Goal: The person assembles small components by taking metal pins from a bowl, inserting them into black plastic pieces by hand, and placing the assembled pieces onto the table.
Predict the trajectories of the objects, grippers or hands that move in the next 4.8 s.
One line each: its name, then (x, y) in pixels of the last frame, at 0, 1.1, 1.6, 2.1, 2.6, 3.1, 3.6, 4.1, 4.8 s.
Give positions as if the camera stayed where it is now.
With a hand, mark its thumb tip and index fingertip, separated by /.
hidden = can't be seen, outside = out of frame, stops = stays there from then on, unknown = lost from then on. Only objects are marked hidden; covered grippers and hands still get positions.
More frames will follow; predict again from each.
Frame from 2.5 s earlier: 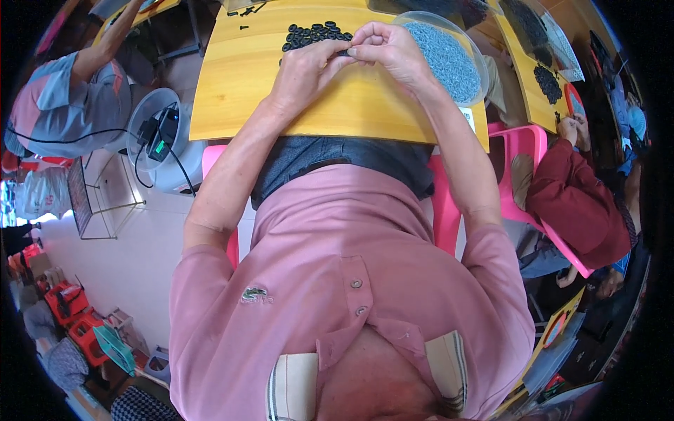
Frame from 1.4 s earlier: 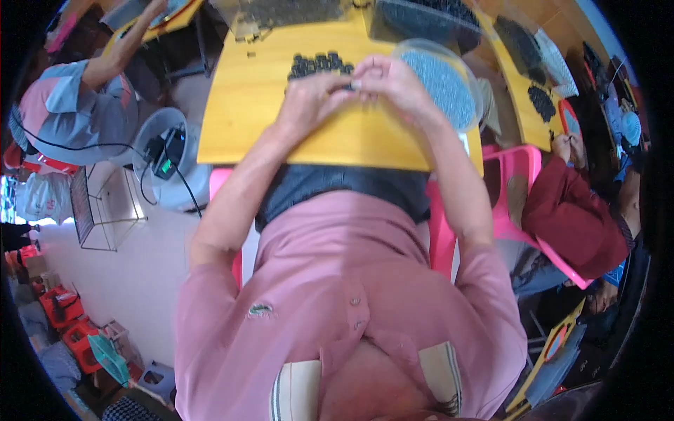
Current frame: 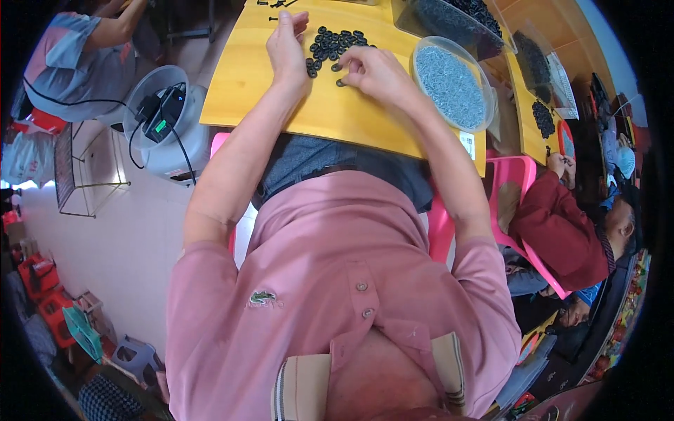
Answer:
small black plastic piece: hidden (353, 33) (366, 47) (371, 52) (370, 54) (360, 47) (356, 48) stops
left hand: (284, 13)/(309, 15) (345, 30)/(347, 28) (360, 53)/(363, 48) (365, 52)/(366, 50) (366, 56)/(364, 52) (353, 50)/(355, 43) (352, 51)/(354, 43) (353, 53)/(355, 45) (356, 55)/(358, 47)
right hand: (351, 71)/(347, 61) (357, 38)/(357, 36) (377, 51)/(372, 47) (385, 54)/(375, 50) (380, 54)/(372, 54) (449, 87)/(450, 82) (438, 90)/(440, 88) (436, 87)/(440, 85) (439, 82)/(441, 83)

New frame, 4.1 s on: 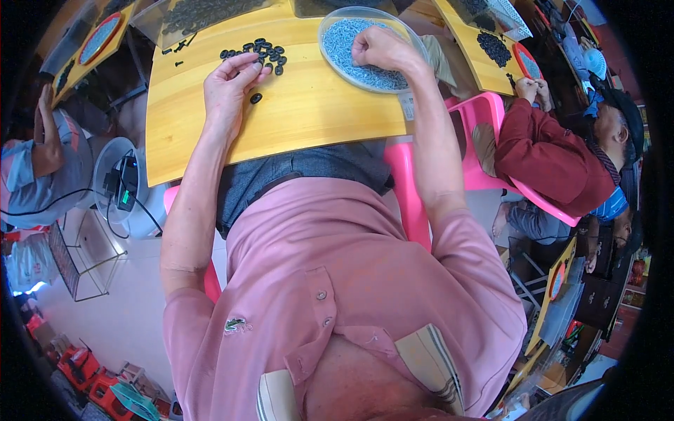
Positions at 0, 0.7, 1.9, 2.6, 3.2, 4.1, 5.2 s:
small black plastic piece: (259, 60) (262, 63) (280, 63) (277, 61) (276, 61) (234, 49) (260, 56)
left hand: (257, 64)/(257, 55) (260, 65)/(260, 57) (274, 69)/(277, 60) (269, 64)/(269, 57) (274, 63)/(273, 56) (237, 51)/(235, 43) (256, 59)/(257, 51)
right hand: (359, 59)/(363, 56) (359, 54)/(361, 54) (285, 49)/(279, 44) (283, 52)/(277, 46) (285, 57)/(282, 52) (274, 77)/(271, 72) (282, 71)/(281, 65)

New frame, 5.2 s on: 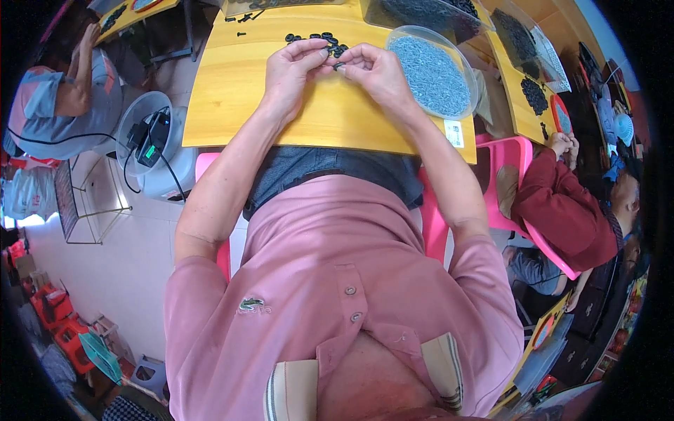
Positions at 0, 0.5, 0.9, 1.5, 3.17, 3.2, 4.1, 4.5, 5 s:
small black plastic piece: (329, 49) (324, 50) (338, 55) (342, 60) (341, 60) (341, 60) (343, 64) (348, 74) (345, 78)
black oval plastic shell: (337, 65) (339, 71) (348, 53) (346, 55) (343, 58) (342, 58) (343, 64) (348, 74) (345, 78)
left hand: (324, 51)/(326, 44) (319, 51)/(321, 43) (331, 55)/(332, 47) (336, 59)/(338, 52) (335, 63)/(337, 54) (334, 63)/(336, 54) (336, 65)/(336, 56) (346, 83)/(349, 64) (348, 87)/(347, 68)
right hand: (345, 69)/(344, 64) (342, 72)/(341, 69) (359, 54)/(351, 51) (356, 56)/(354, 51) (352, 59)/(346, 54) (351, 59)/(345, 53) (353, 60)/(348, 56) (357, 68)/(357, 64) (351, 75)/(353, 71)

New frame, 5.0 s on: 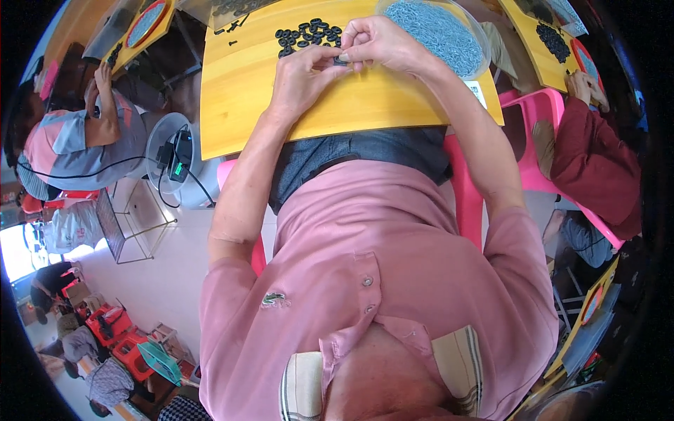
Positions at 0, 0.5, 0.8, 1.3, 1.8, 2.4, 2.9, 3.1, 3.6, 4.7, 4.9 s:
left hand: (346, 69)/(340, 50) (349, 72)/(339, 60) (306, 36)/(304, 24) (233, 29)/(263, 18) (226, 35)/(253, 22) (306, 44)/(296, 35) (306, 64)/(298, 47) (301, 66)/(305, 51) (303, 70)/(310, 58) (310, 41)/(313, 33) (309, 43)/(313, 37)
right hand: (344, 56)/(346, 52) (344, 63)/(345, 57) (352, 47)/(350, 45) (307, 5)/outside (308, 50)/(299, 34) (383, 118)/(379, 99) (339, 83)/(332, 72) (345, 68)/(340, 58) (306, 29)/(307, 27) (324, 41)/(324, 39) (327, 39)/(326, 38)

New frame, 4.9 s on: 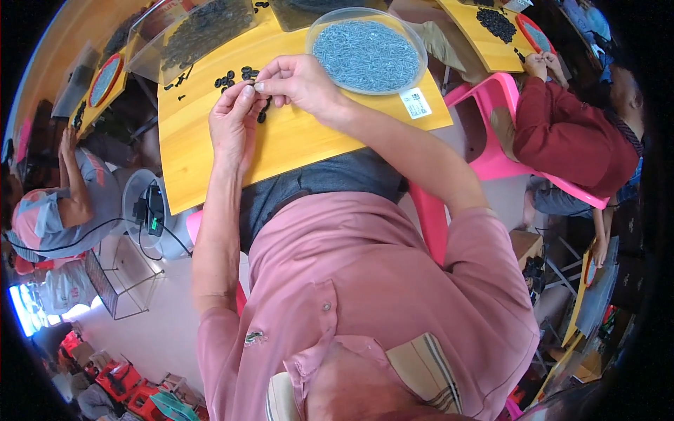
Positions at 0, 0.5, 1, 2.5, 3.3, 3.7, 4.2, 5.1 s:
small black plastic piece: (254, 85) (264, 97) (273, 102) (274, 94) (275, 95) (278, 95) (278, 98) (257, 92)
left hand: (246, 89)/(249, 82) (258, 99)/(260, 91) (270, 105)/(271, 94) (267, 98)/(268, 88) (272, 98)/(272, 89) (275, 98)/(273, 89) (276, 100)/(276, 92) (255, 97)/(254, 88)
right hand: (260, 83)/(260, 82) (360, 47)/(360, 43) (361, 52)/(363, 48) (278, 88)/(277, 85) (277, 91)/(276, 88) (280, 91)/(282, 91) (281, 91)/(287, 92) (287, 93)/(287, 85)

